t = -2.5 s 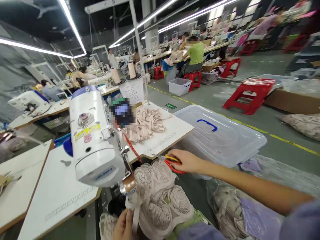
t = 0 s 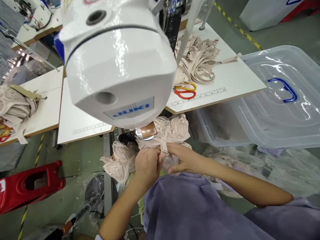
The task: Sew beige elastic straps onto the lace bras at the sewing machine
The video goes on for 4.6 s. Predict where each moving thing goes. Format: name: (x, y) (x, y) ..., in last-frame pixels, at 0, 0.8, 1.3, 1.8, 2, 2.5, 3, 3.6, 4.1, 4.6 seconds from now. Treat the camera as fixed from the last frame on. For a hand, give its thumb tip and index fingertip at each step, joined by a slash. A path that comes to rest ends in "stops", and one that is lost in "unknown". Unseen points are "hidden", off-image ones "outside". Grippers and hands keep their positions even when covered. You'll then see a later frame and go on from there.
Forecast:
beige lace bra: (164, 145) (164, 137) (164, 137) (154, 143) (153, 145) (157, 144) (160, 142) (159, 150) (165, 144) (169, 160)
beige elastic strap: (164, 146) (168, 136) (168, 136) hidden hidden hidden hidden (184, 164) (193, 202) hidden
left hand: (160, 154)/(159, 158) (147, 138)/(146, 130) (145, 137)/(146, 130) (138, 142)/(139, 135) (136, 144)/(138, 137) (141, 142)/(144, 136) (144, 140)/(148, 135) (154, 159)/(157, 161) (178, 195)/(181, 207) (141, 159)/(137, 165)
right hand: (169, 171)/(159, 155) (146, 114)/(147, 112) (146, 114)/(146, 111) (143, 122)/(144, 120) (141, 124)/(141, 121) (145, 119)/(146, 118) (149, 115)/(148, 114) (164, 181)/(166, 183) (186, 146)/(174, 142) (197, 157)/(197, 153)

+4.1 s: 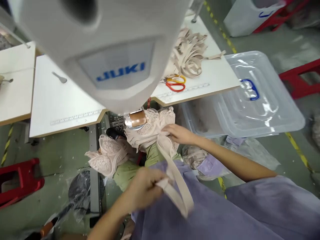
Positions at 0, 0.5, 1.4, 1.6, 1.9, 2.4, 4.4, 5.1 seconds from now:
beige lace bra: (153, 135) (157, 150) (170, 159) (174, 168) (164, 166) (153, 160) (142, 141) (145, 140)
beige elastic strap: hidden hidden (185, 69) (164, 157) (153, 144) (150, 138) hidden hidden
left hand: (165, 181)/(168, 192) (129, 150)/(125, 157) (160, 156)/(157, 145) (164, 159)/(159, 145) (156, 147)/(150, 158) (147, 145)/(144, 155) (137, 122)/(141, 121) (136, 123)/(138, 123)
right hand: (172, 137)/(161, 133) (182, 146)/(181, 143) (184, 85)/(177, 89) (170, 155)/(167, 157) (159, 141)/(157, 135) (156, 126)/(155, 131) (131, 102)/(138, 101) unknown

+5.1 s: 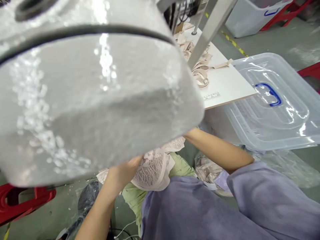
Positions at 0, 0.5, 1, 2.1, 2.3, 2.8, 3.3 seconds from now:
beige lace bra: (154, 168) (157, 164) (160, 155) (163, 151) (164, 150) (166, 150) (157, 150)
left hand: (144, 149)/(146, 146) (143, 149)/(148, 147) (141, 155)/(146, 151) (162, 155)/(150, 139) (157, 155)/(150, 139) (156, 152)/(149, 136) (140, 153)/(128, 140)

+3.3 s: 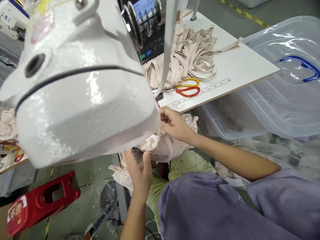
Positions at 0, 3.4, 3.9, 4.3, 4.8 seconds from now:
beige lace bra: (162, 147) (221, 193) (158, 168) (157, 166) (151, 165)
beige elastic strap: hidden hidden (159, 157) (166, 168) (162, 155)
left hand: (146, 151)/(134, 139) (272, 224)/(234, 201) (184, 182)/(175, 167) unknown
right hand: (154, 122)/(154, 119) (203, 162)/(205, 165) (164, 165)/(162, 161) (168, 180)/(163, 165) (175, 150)/(176, 147)

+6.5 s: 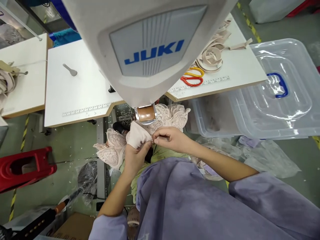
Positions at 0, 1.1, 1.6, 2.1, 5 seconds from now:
beige lace bra: (139, 135) (146, 134) (143, 135) (142, 124) (150, 118)
beige elastic strap: (153, 140) (165, 132) (169, 124) (146, 115) (132, 122)
left hand: (151, 141)/(151, 139) (158, 136)/(154, 142) (141, 139)/(143, 129) (148, 142)/(145, 121) (150, 126)/(143, 109)
right hand: (155, 140)/(154, 143) (158, 137)/(157, 140) (161, 131)/(156, 132) unknown

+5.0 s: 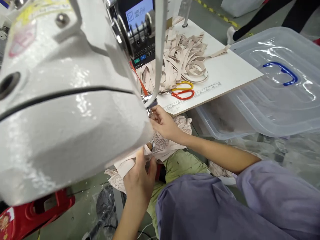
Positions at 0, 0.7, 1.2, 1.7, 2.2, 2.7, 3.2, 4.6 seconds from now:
red and yellow scissors: (181, 91) (181, 91) (181, 91) (181, 91) (181, 91) (178, 85) (184, 159) (171, 169)
beige lace bra: (147, 151) (146, 153) (163, 162) (156, 158) (153, 159) hidden hidden (147, 165)
beige elastic strap: (131, 159) (134, 164) (162, 156) hidden hidden hidden hidden (138, 165)
left hand: (151, 158)/(141, 142) (154, 160)/(132, 145) (165, 183)/(166, 175) (157, 164)/(157, 175) (155, 165)/(157, 172) unknown
right hand: (146, 120)/(143, 111) (153, 138)/(153, 132) (170, 191)/(175, 188) (157, 165)/(154, 155) (155, 170)/(154, 168) (190, 83)/(187, 82) (202, 170)/(191, 151) (172, 177)/(164, 166)

